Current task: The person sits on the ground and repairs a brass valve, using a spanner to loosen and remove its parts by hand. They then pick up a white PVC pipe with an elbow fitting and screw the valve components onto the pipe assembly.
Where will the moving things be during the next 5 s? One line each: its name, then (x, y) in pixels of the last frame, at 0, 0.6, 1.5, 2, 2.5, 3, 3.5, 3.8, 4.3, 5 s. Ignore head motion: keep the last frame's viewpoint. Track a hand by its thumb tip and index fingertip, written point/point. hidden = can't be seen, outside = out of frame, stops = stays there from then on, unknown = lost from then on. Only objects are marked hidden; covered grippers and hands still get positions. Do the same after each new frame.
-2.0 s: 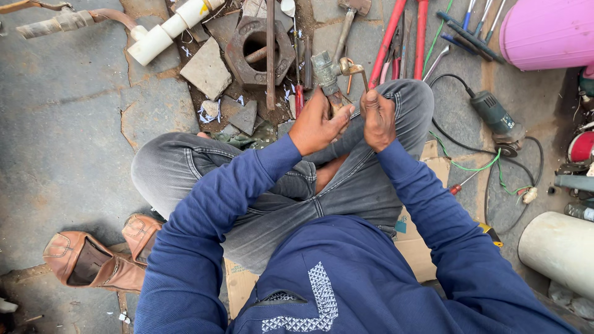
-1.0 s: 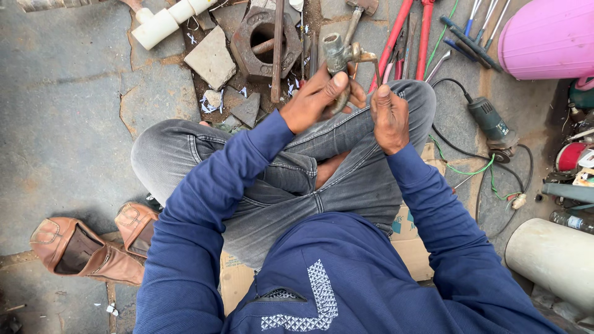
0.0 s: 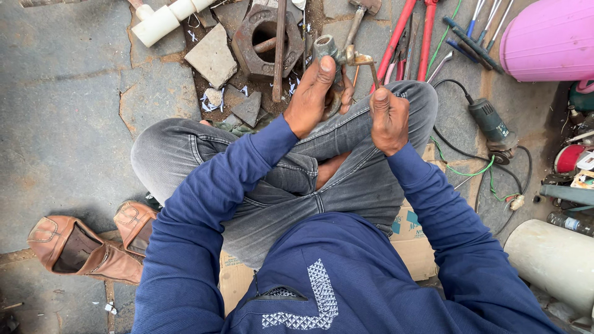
metal valve body with curved spout: (328, 54) (314, 26) (329, 39) (336, 55) (328, 75) (339, 81) (326, 68) (329, 78) (339, 105) (318, 128)
offset ring spanner: (375, 78) (382, 65) (370, 68) (372, 81) (384, 82) (392, 86) (372, 80) (362, 87) (374, 96) (369, 127)
small brass valve spindle: (350, 55) (337, 28) (353, 44) (358, 56) (347, 74) (354, 88) (345, 67) (345, 78) (355, 100) (330, 139)
left hand: (326, 60)/(355, 67) (310, 42)/(330, 47) (326, 51)/(346, 56) (337, 76)/(340, 48) (316, 40)/(360, 49) (338, 65)/(360, 46) (305, 46)/(345, 52) (308, 60)/(338, 67) (316, 89)/(325, 87) (319, 117)/(341, 101)
right hand: (382, 92)/(376, 113) (390, 82)/(379, 113) (376, 81)/(363, 105) (376, 94)/(363, 115) (388, 87)/(398, 91) (394, 87)/(417, 83) (375, 86)/(375, 98) (367, 97)/(357, 104) (374, 103)/(367, 96) (364, 121)/(404, 106)

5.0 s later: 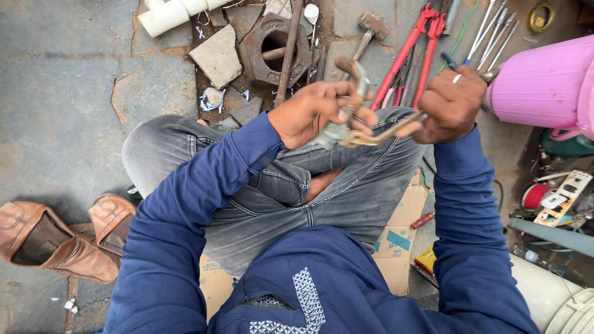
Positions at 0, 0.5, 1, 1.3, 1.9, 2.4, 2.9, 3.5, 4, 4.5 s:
metal valve body with curved spout: (338, 125) (319, 115) (319, 122) (318, 118) (299, 101) (288, 100) (261, 44) (238, 55) (259, 74) (262, 94)
offset ring spanner: (394, 130) (376, 113) (375, 114) (372, 106) (357, 89) (342, 90) (306, 83) (281, 103) (305, 109) (312, 100)
small brass valve spindle: (351, 139) (333, 125) (333, 130) (334, 121) (315, 101) (305, 96) (278, 65) (276, 78) (273, 89) (276, 94)
left hand: (344, 112)/(367, 97) (339, 68)/(339, 98) (340, 73)/(342, 102) (333, 68)/(337, 92) (308, 49)/(318, 69) (306, 51)/(304, 74) (268, 30)/(267, 39) (252, 55)/(245, 41) (242, 38)/(256, 55) (261, 44)/(269, 63)
right hand: (391, 122)/(436, 110) (367, 122)/(404, 101) (369, 117)/(405, 97) (368, 109)/(398, 91) (350, 99)/(385, 82) (336, 96)/(365, 87) (307, 94)/(314, 109) (287, 122)/(279, 156) (306, 122)/(315, 134) (309, 110)/(330, 112)

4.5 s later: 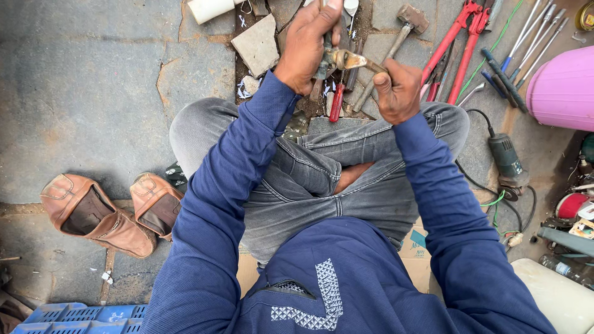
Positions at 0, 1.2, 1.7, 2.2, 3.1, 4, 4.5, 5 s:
metal valve body with curved spout: (326, 59) (334, 83) (339, 69) (336, 53) (324, 59) (334, 84) (337, 88) (339, 88)
offset ring spanner: (375, 68) (387, 75) (381, 74) (362, 78) (373, 97) (384, 82) (382, 85) (377, 90)
small brass valve spindle: (341, 59) (351, 82) (351, 69) (345, 60) (333, 59) (352, 83) stops
left hand: (333, 3)/(336, 26) (359, 40)/(356, 63) (347, 22)/(352, 40) (328, 19)/(327, 23) (313, 38)/(313, 32) (350, 35)/(350, 53) (350, 38)/(352, 58) (348, 40)/(351, 57)
right hand: (375, 76)/(390, 83) (388, 81)/(416, 72) (380, 82)/(392, 90) (365, 91)/(358, 114) (376, 118)/(362, 146) (385, 89)/(397, 88) (384, 92)/(396, 92) (377, 97)/(381, 104)

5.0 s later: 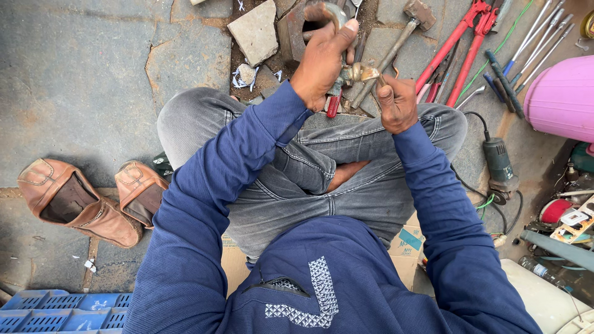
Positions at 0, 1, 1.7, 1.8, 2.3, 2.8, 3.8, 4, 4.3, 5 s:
metal valve body with curved spout: (340, 76) (342, 81) (342, 63) (340, 56) (343, 54) (334, 84) (334, 67) (332, 68) (330, 70) (337, 69)
offset ring spanner: (381, 81) (389, 79) (375, 77) (370, 77) (357, 86) (383, 90) hidden hidden hidden (372, 105)
small brass valve spindle: (356, 72) (356, 76) (351, 65) (348, 59) (349, 58) (351, 85) (348, 74) (347, 74) (347, 76) (360, 71)
left hand: (353, 22)/(355, 42) (357, 35)/(355, 57) (339, 20)/(342, 39) (334, 15)/(336, 34) (345, 26)/(332, 24) (359, 45)/(359, 58) (341, 22)/(343, 41) (337, 23)/(340, 40) (336, 25)/(340, 43) (350, 24)/(355, 37)
right hand: (381, 88)/(383, 96) (391, 87)/(404, 92) (374, 86)/(376, 100) (372, 89)/(370, 109) (363, 100)/(356, 132) (382, 95)/(402, 95) (352, 76)/(356, 69) (339, 76)/(349, 65) (345, 81)/(351, 69) (359, 79)/(365, 66)

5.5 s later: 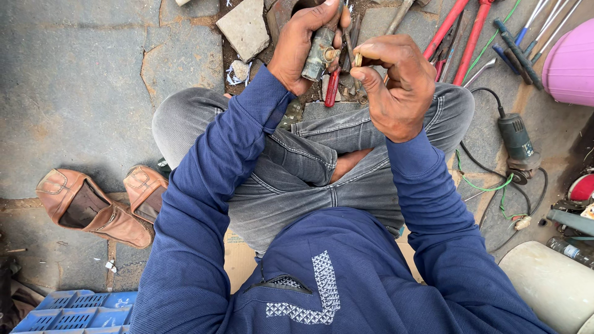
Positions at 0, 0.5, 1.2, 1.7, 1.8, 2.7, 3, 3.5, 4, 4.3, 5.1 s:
metal valve body with curved spout: (319, 53) (322, 57) (326, 60) (324, 58) (323, 58) (321, 65) (321, 66) (319, 65) (317, 65) (314, 67) (313, 68)
small brass valve spindle: (357, 59) (361, 66) (353, 75) (343, 67) (341, 66) (338, 67) (337, 68) (333, 68) (330, 69) stops
left hand: outside/(344, 24) (335, 2)/(353, 29) (340, 5)/(358, 31) (335, 7)/(344, 27) (333, 9)/(343, 27) (329, 15)/(338, 31) (322, 14)/(336, 31) (306, 11)/(327, 27) (305, 13)/(324, 28) (300, 15)/(320, 30) (308, 18)/(320, 33)
right hand: (352, 71)/(365, 49) (359, 73)/(361, 61) (348, 85)/(358, 67) (340, 77)/(354, 62) (337, 76)/(351, 60) (333, 77)/(342, 58) (331, 75)/(341, 60) (328, 76)/(339, 58) (324, 78)/(337, 60) (321, 79)/(333, 62) (329, 78)/(334, 63)

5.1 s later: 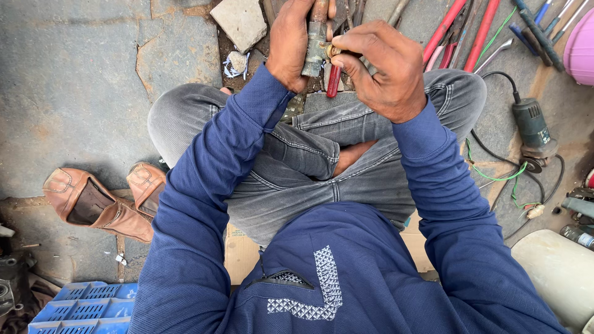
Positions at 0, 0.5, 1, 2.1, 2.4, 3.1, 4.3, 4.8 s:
metal valve body with curved spout: (316, 49) (317, 57) (317, 62) (320, 56) (360, 10) (367, 58) (350, 11) (348, 4)
small brass valve spindle: (333, 51) (331, 59) (329, 66) (336, 58) (383, 5) (388, 56) (381, 18) (379, 12)
left hand: outside/(323, 6) (310, 6)/(324, 14) (301, 15)/(313, 32) (313, 11)/(337, 41) (354, 40)/outside (363, 76)/(374, 20) (354, 41)/(362, 1) (350, 32)/outside
right hand: (333, 60)/(340, 42) (334, 69)/(342, 48) (324, 74)/(340, 63) (339, 52)/(334, 43) (387, 9)/outside (387, 65)/(389, 30) (379, 31)/(390, 5) (375, 24)/outside

